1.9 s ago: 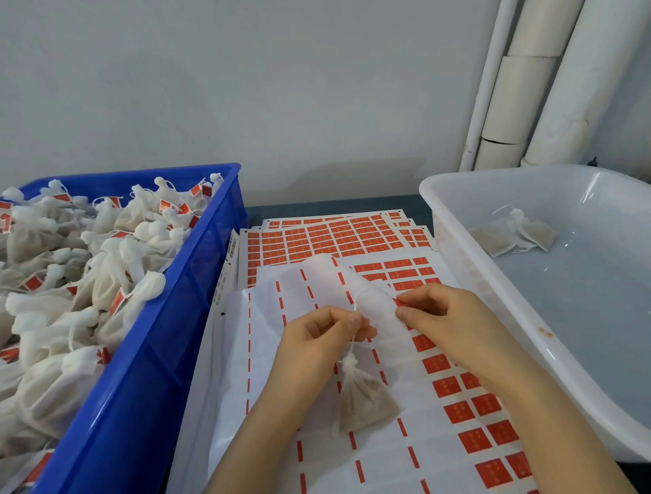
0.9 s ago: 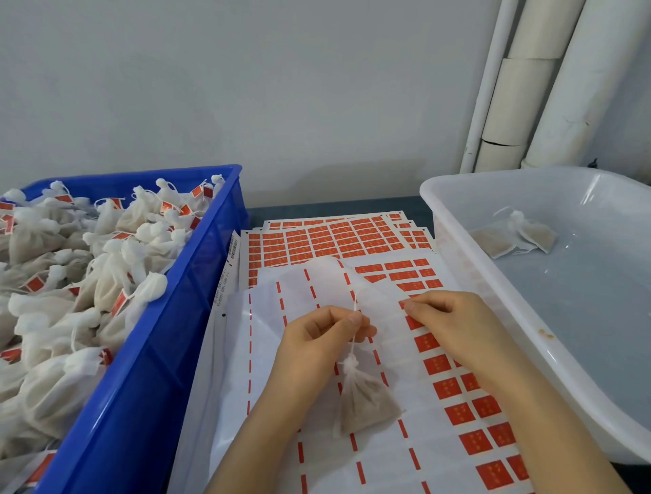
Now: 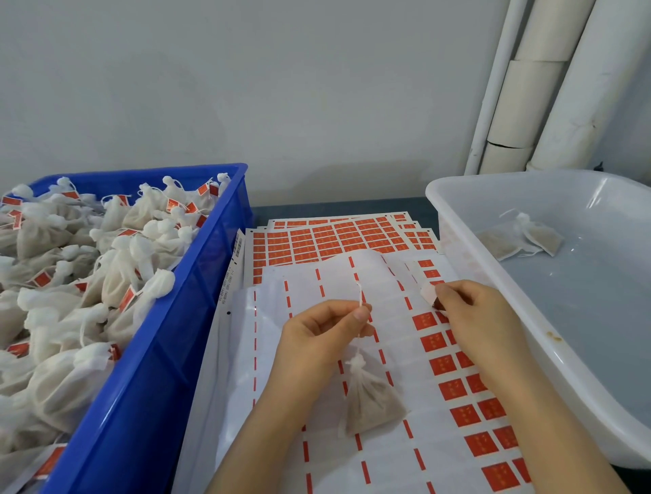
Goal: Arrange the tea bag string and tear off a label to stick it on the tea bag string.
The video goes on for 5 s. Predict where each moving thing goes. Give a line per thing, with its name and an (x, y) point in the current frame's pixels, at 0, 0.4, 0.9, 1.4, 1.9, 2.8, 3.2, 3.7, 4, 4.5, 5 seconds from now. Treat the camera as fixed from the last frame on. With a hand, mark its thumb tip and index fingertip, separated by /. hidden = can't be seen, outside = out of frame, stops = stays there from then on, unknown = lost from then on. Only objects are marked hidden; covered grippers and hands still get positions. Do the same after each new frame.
small red sticker label: (430, 294) (437, 289) (448, 284) (432, 283) (419, 253) (400, 285) (368, 303) (358, 310) (359, 311) (362, 305) (358, 304)
left hand: (364, 301)/(372, 304) (358, 299)/(368, 299) (353, 299)/(363, 289) (353, 298)/(363, 294) (349, 297)/(360, 296) (354, 294)/(370, 302) (359, 301)/(374, 297) (360, 304)/(374, 300) (360, 302)/(377, 301) (347, 288)/(381, 296) (359, 302)/(369, 294)
right hand: (435, 282)/(430, 289) (445, 277)/(442, 277) (461, 273)/(458, 270) (443, 269)/(440, 268) (424, 266)/(433, 249) (399, 281)/(391, 265) (371, 304)/(373, 257) (362, 311)/(363, 266) (363, 311)/(362, 268) (372, 306)/(369, 264) (383, 286)/(374, 279)

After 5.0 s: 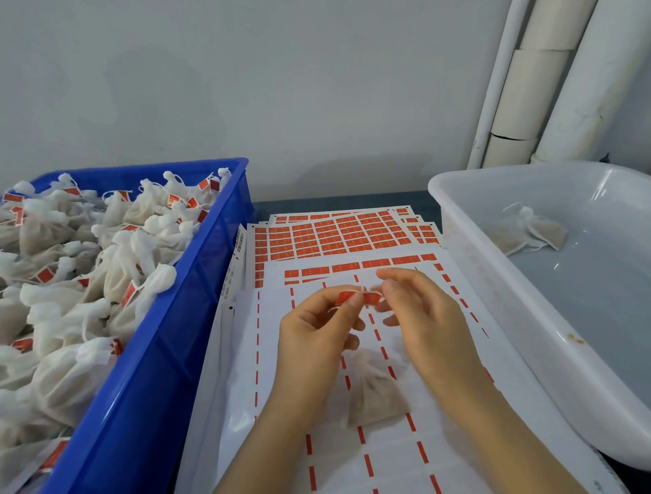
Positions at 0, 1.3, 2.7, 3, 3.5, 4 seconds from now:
white drawstring tea bag: (374, 395) (370, 394) (357, 383) stops
small red sticker label: (360, 297) (370, 311) (364, 306) (349, 294) (353, 290) (354, 289)
left hand: (361, 295)/(371, 288) (374, 310)/(358, 287) (362, 302)/(371, 296) (344, 289)/(345, 280) (344, 291)/(350, 281) (346, 291)/(353, 283)
right hand: (385, 279)/(376, 273) (369, 293)/(376, 300) (384, 285)/(387, 277) (350, 306)/(365, 294) (365, 292)/(367, 294) (360, 294)/(364, 296)

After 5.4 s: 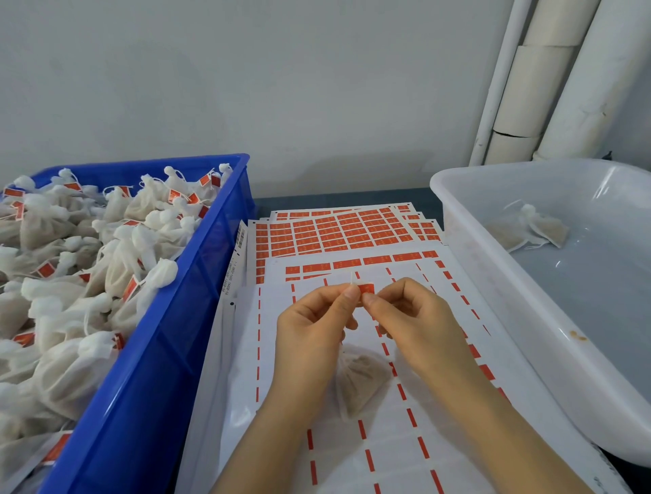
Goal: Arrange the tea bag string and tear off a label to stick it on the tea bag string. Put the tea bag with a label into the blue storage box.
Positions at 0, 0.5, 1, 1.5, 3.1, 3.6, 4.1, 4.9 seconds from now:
white drawstring tea bag: (360, 379) (360, 380) (361, 381) (360, 380) (163, 251) hidden hidden hidden
small red sticker label: (363, 291) (362, 292) (358, 308) (353, 302) (176, 224) (184, 233) (193, 242) (193, 242)
left hand: (353, 286)/(366, 284) (356, 289)/(358, 281) (353, 297)/(359, 300) (345, 292)/(352, 294) unknown
right hand: (363, 289)/(376, 298) (372, 292)/(372, 289) (358, 299)/(364, 300) (350, 301)/(351, 289) (152, 229)/(161, 230) (151, 282)/(157, 251) (414, 355)/(376, 355) outside

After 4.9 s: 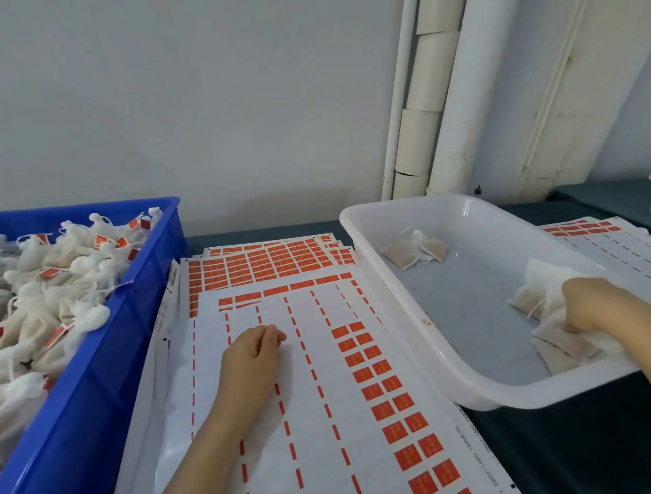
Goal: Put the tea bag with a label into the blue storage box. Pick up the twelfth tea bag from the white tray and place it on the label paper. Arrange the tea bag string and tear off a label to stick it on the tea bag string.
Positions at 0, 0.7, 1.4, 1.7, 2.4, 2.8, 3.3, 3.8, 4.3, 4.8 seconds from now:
white drawstring tea bag: (570, 324) (445, 303) (302, 348) (280, 321) (277, 342) (277, 345) (275, 347) (278, 349) (275, 338) (271, 342)
left hand: (271, 327)/(285, 333) (269, 325)/(283, 328) (312, 330)/(316, 330) (291, 316)/(287, 316) (300, 315)/(295, 302) (298, 310)/(296, 315) (295, 310)/(295, 317) (296, 323)/(301, 328) (300, 335)/(278, 315) (303, 330)/(292, 327)
right hand: (562, 319)/(570, 305) (423, 276)/(418, 275) (285, 294)/(274, 278) (306, 299)/(307, 298) (303, 309)/(299, 304) (301, 308)/(301, 308) (303, 307)/(300, 313) (329, 295)/(319, 298) (315, 301)/(310, 301) (291, 323)/(299, 323)

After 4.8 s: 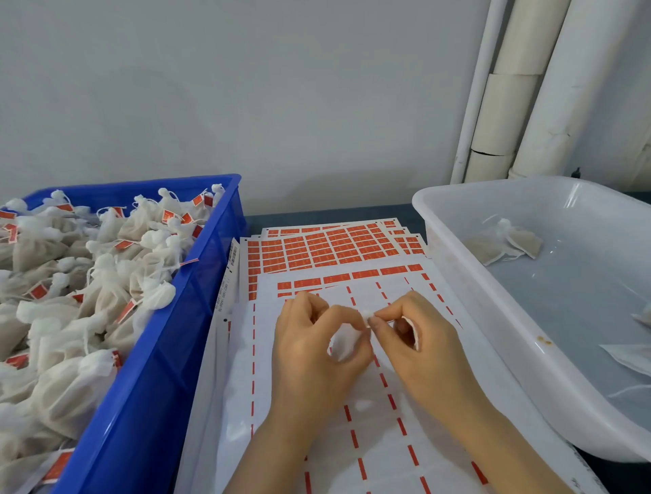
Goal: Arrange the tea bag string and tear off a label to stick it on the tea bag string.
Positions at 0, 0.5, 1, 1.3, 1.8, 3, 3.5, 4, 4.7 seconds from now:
white drawstring tea bag: (346, 344) (346, 325) (325, 326) (348, 334) (351, 330) (361, 345) (375, 369) (367, 363) (357, 362)
left hand: (375, 330)/(364, 325) (339, 297)/(362, 318) (333, 323)/(334, 322) (352, 331)/(352, 322) (340, 315)/(339, 337) (354, 319)/(368, 314) (374, 340)/(383, 335) (374, 324)/(381, 329) (361, 317)/(374, 326)
right hand: (364, 321)/(375, 323) (351, 336)/(361, 334) (348, 346)/(353, 341) (345, 362)/(348, 364) (359, 353)/(365, 344) (367, 327)/(367, 314) (367, 326)/(362, 316) (371, 327)/(362, 312) (362, 333)/(359, 320)

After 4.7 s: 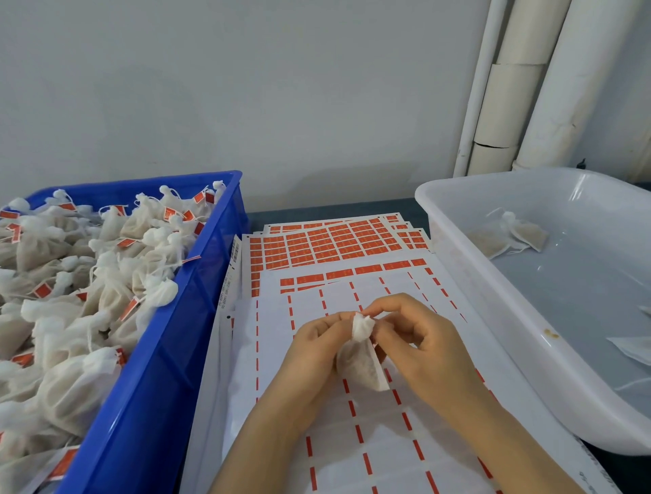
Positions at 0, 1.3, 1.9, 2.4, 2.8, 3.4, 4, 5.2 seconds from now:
white drawstring tea bag: (361, 356) (361, 359) (364, 363) (359, 364) (367, 371) (362, 368) (362, 348) (373, 395)
left hand: (364, 312)/(377, 321) (354, 310)/(374, 322) (369, 314)/(379, 315) (364, 310)/(375, 313) (373, 316)/(385, 323) (361, 321)/(378, 329) (382, 325)/(380, 295) (382, 321)/(394, 332)
right hand: (365, 328)/(362, 314) (369, 331)/(366, 328) (367, 318)/(362, 318) (363, 321)/(362, 323) (373, 322)/(372, 329) (370, 320)/(367, 318) (402, 293)/(385, 309) (385, 309)/(390, 315)

